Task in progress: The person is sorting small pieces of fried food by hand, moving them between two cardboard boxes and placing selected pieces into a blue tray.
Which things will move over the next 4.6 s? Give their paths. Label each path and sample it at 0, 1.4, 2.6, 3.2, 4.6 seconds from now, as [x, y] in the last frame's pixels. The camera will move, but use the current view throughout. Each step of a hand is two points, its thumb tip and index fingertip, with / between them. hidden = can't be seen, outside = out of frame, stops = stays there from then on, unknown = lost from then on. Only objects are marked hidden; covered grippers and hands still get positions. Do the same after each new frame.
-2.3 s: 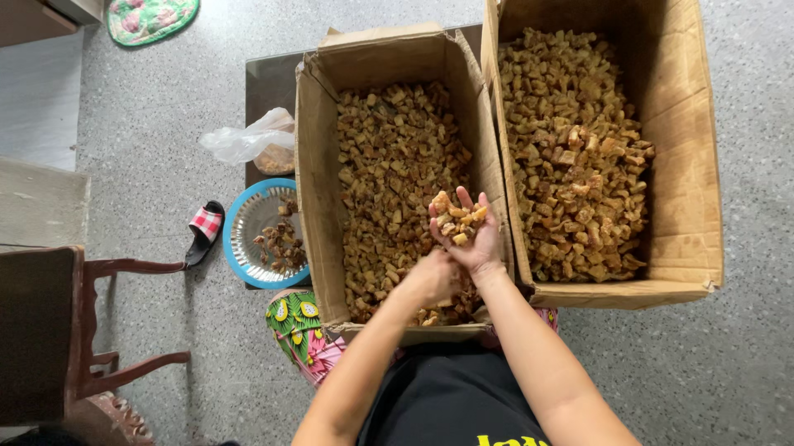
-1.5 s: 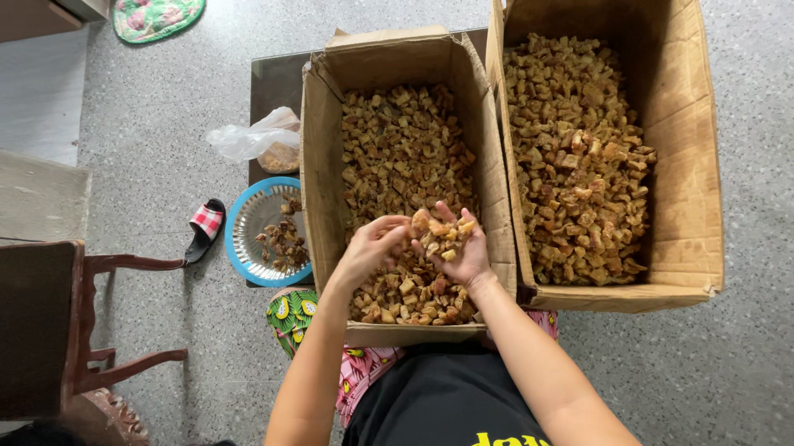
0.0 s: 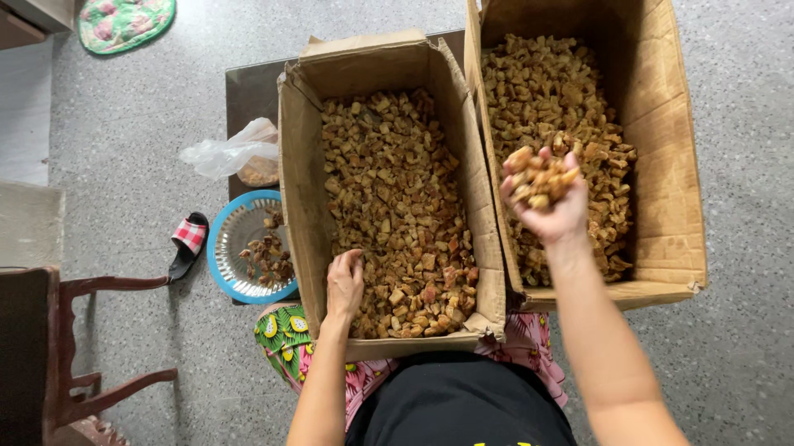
pile of fried food pieces: [399, 217] [380, 210] [381, 219] [394, 222] [398, 231]
left hand: [357, 262]/[357, 254] [346, 140]/[323, 128] [337, 142]/[322, 128] [360, 117]/[341, 111] [368, 157]/[365, 134]
right hand: [574, 162]/[544, 162] [397, 139]/[414, 123] [407, 117]/[427, 96] [407, 127]/[426, 113] [419, 141]/[415, 115]

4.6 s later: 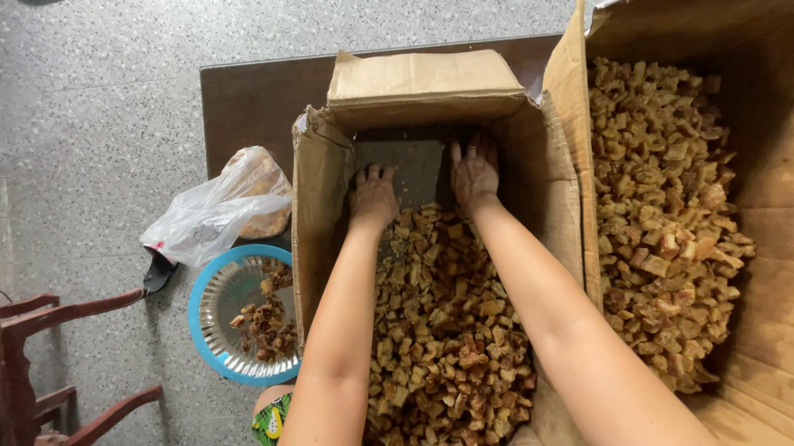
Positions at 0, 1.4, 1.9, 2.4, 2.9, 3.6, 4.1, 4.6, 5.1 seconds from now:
pile of fried food pieces: [444, 334] [441, 361] [434, 362] [438, 360] [446, 369] [455, 399] stops
handful of fried food pieces: hidden hidden hidden hidden hidden [446, 413] [464, 401] [447, 407] [447, 419]
left hand: [396, 201]/[392, 167] [438, 346]/[440, 306] [392, 247]/[377, 215] [413, 338]/[396, 312] [445, 414]/[449, 377] [433, 406]/[443, 384] [426, 429]/[444, 397] [438, 407]/[441, 381] [436, 406]/[443, 402]
right hand: [460, 178]/[457, 141] [439, 338]/[446, 299] [449, 271]/[474, 239] [443, 351]/[454, 312] [480, 410]/[465, 377] [462, 433]/[448, 406] [486, 390]/[463, 382] [467, 406]/[449, 395] [456, 421]/[442, 404]

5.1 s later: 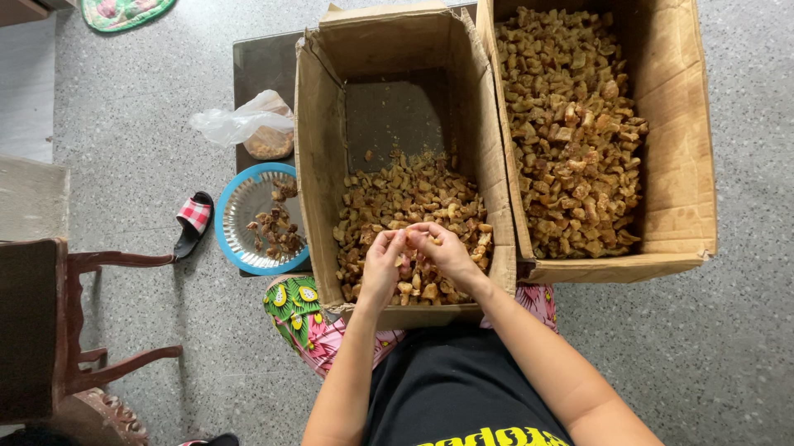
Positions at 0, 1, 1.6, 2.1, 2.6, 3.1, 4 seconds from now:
handful of fried food pieces: [409, 244] [432, 232] [480, 212] [418, 245] [415, 253] [409, 252] [424, 241]
left hand: [400, 234]/[407, 236] [387, 226]/[389, 209] [422, 270]/[432, 246] [404, 263]/[396, 215] [386, 232]/[394, 222] [400, 234]/[406, 244] [389, 235]/[396, 239]
right hand: [413, 235]/[405, 235] [455, 206]/[422, 213] [508, 181]/[479, 186] [437, 212]/[410, 219] [421, 240]/[407, 243] [415, 254]/[408, 259] [432, 213]/[410, 223]

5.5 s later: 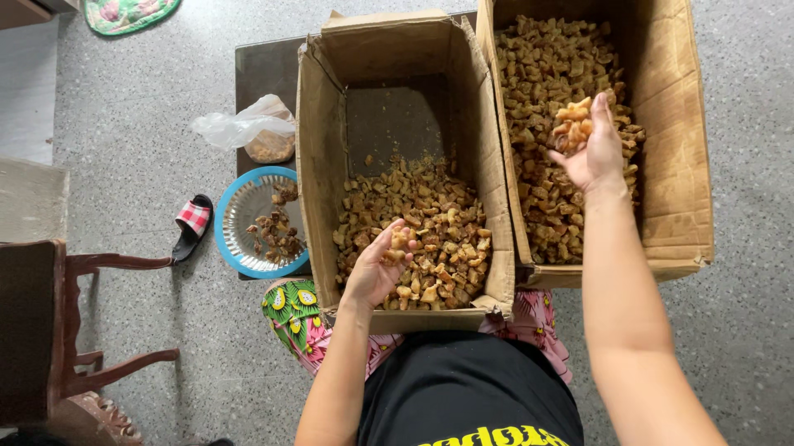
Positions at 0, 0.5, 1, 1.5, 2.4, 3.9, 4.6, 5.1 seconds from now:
handful of fried food pieces: [397, 244] [408, 236] [412, 240] [413, 235] [414, 247] [405, 246] [452, 228] hidden
left hand: [386, 233]/[402, 221] [404, 241]/[406, 222] [392, 238]/[400, 227] [396, 234]/[399, 227] [371, 222]/[398, 215] [391, 234]/[403, 238] [378, 227]/[378, 213] [433, 242]/[411, 201]
right hand: [592, 99]/[584, 100] [412, 241]/[404, 226] [424, 238]/[416, 222] [430, 236]/[421, 222] [439, 217]/[430, 234] [412, 243]/[407, 236] [451, 201]/[448, 208] [560, 121]/[593, 93]

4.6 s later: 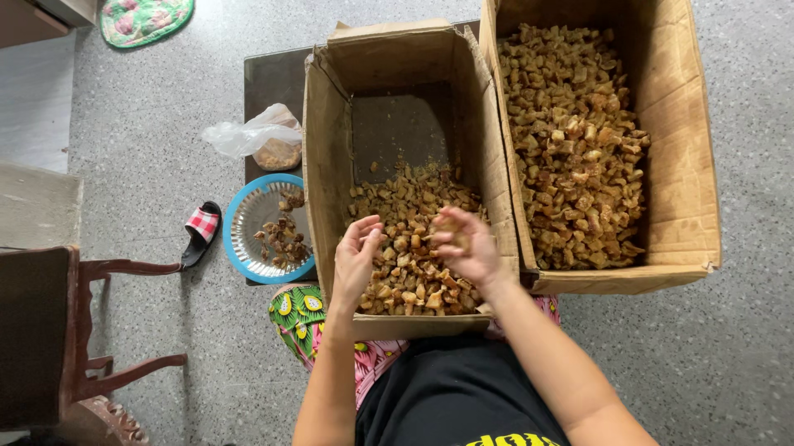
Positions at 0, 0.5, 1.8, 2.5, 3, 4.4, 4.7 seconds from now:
left hand: [379, 232]/[379, 217] [433, 246]/[412, 206] [419, 226]/[431, 210] [427, 244]/[417, 223] [425, 242]/[425, 229] [398, 233]/[397, 214] [413, 246]/[412, 224]
right hand: [450, 205]/[448, 212] [558, 125]/[589, 97] [443, 206]/[407, 208] [438, 205]/[408, 209] [432, 210]/[411, 211] [439, 209]/[416, 198] [445, 204]/[418, 201]

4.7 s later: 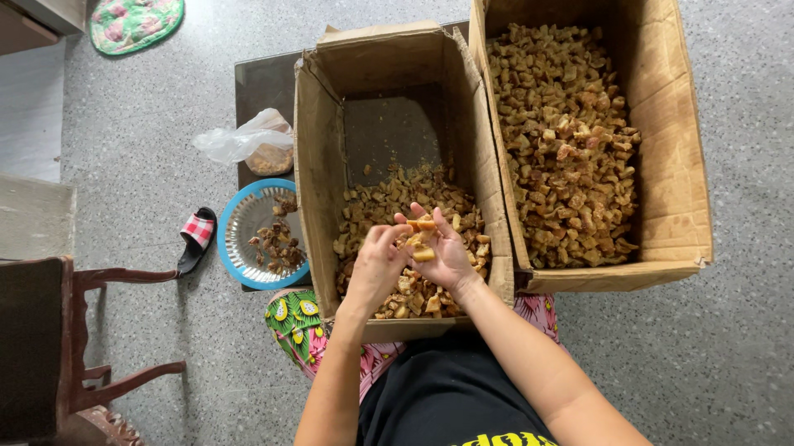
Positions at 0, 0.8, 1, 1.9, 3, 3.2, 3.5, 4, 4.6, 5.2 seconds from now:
handful of fried food pieces: [421, 239] [451, 233] [445, 235] [419, 244] [407, 244] [412, 246] [414, 244] [412, 240] [411, 240] [443, 227]
left hand: [408, 250]/[406, 228] [366, 244]/[349, 224] [399, 259]/[379, 237] [384, 228]/[398, 228] [397, 241]/[391, 228] [389, 234]/[390, 228] [380, 231]/[383, 218] [393, 241]/[392, 223] [371, 227]/[386, 215] [359, 242]/[356, 231]
right hand: [439, 208]/[412, 205] [467, 204]/[446, 206] [463, 211]/[444, 211] [444, 212]/[414, 215] [406, 236]/[397, 231] [410, 230]/[401, 233] [421, 224]/[403, 216] [421, 220]/[405, 219] [432, 216]/[405, 215] [458, 202]/[439, 204]

